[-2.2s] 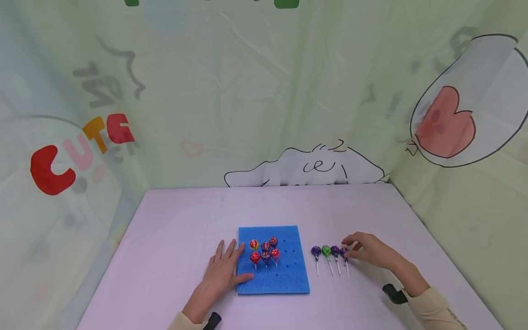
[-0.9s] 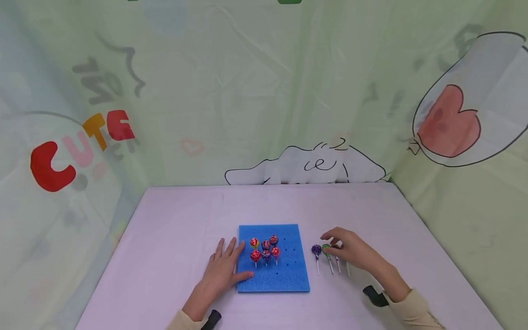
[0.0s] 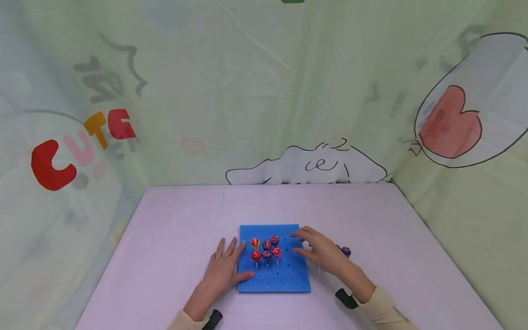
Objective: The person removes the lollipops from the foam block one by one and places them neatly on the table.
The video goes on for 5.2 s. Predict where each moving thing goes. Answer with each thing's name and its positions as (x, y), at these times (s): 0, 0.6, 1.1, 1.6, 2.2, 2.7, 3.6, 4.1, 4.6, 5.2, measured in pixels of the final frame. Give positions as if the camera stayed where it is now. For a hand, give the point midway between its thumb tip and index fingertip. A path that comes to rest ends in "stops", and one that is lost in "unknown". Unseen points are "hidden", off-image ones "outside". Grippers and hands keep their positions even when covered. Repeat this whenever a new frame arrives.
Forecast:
purple lollipop: (275, 240) (275, 240) (275, 241) (275, 241) (275, 238) (276, 236) (286, 248) (290, 247) (298, 249) (308, 248)
right hand: (304, 244) (290, 241) (287, 241) (286, 241) (286, 239) (287, 237) (297, 248) (301, 248) (309, 249) (318, 248)

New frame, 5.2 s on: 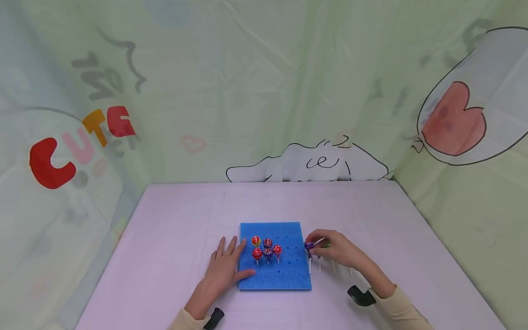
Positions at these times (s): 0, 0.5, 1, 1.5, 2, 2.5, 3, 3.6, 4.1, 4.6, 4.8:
purple lollipop: (309, 247) (317, 245) (322, 245) (331, 242) (342, 239) (354, 240) (358, 248) stops
right hand: (319, 246) (327, 245) (334, 243) (342, 241) (352, 237) (365, 240) (369, 248) (368, 249) (369, 247) (362, 244) (358, 244)

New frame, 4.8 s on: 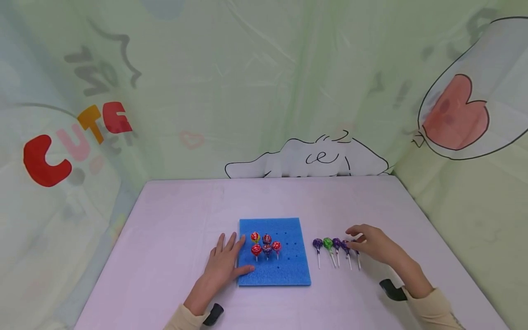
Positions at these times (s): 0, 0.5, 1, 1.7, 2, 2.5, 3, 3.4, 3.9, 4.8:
right hand: (358, 240) (347, 238) (337, 237) (319, 242) (310, 244) (295, 247) (288, 247) (288, 246) (289, 246) (293, 245)

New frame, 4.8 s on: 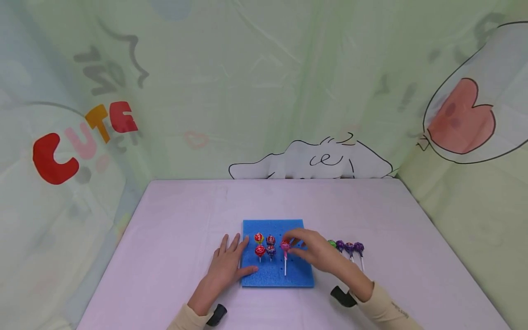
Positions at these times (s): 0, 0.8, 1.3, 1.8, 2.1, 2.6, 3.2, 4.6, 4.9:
pink lollipop: (285, 247) (292, 246) (299, 248) (308, 248) (314, 247) (324, 247) (335, 245) (368, 244) (373, 246)
right hand: (297, 247) (302, 247) (310, 249) (319, 248) (325, 248) (335, 245) (346, 245) (377, 245) (382, 249)

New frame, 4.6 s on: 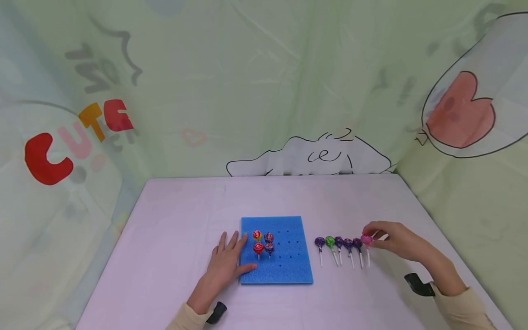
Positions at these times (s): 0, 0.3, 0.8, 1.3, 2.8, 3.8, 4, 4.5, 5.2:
right hand: (376, 241) (381, 245) (380, 246) (377, 246) (350, 230) (311, 240) (303, 241) (286, 238) (281, 238)

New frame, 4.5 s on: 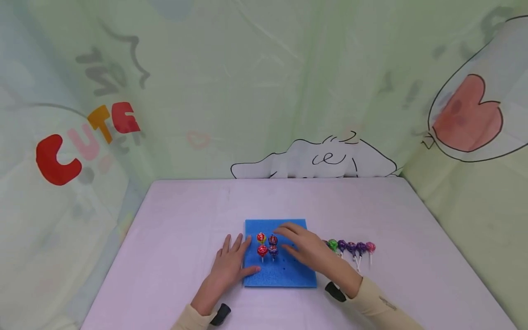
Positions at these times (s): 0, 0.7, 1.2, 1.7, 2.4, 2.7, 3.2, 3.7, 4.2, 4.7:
purple lollipop: (273, 240) (273, 240) (274, 236) (281, 238) (285, 248) (290, 245) (300, 249) (310, 246) (322, 245) (333, 244)
right hand: (289, 240) (284, 241) (285, 237) (293, 240) (296, 249) (301, 247) (310, 249) (321, 247) (333, 244) (343, 244)

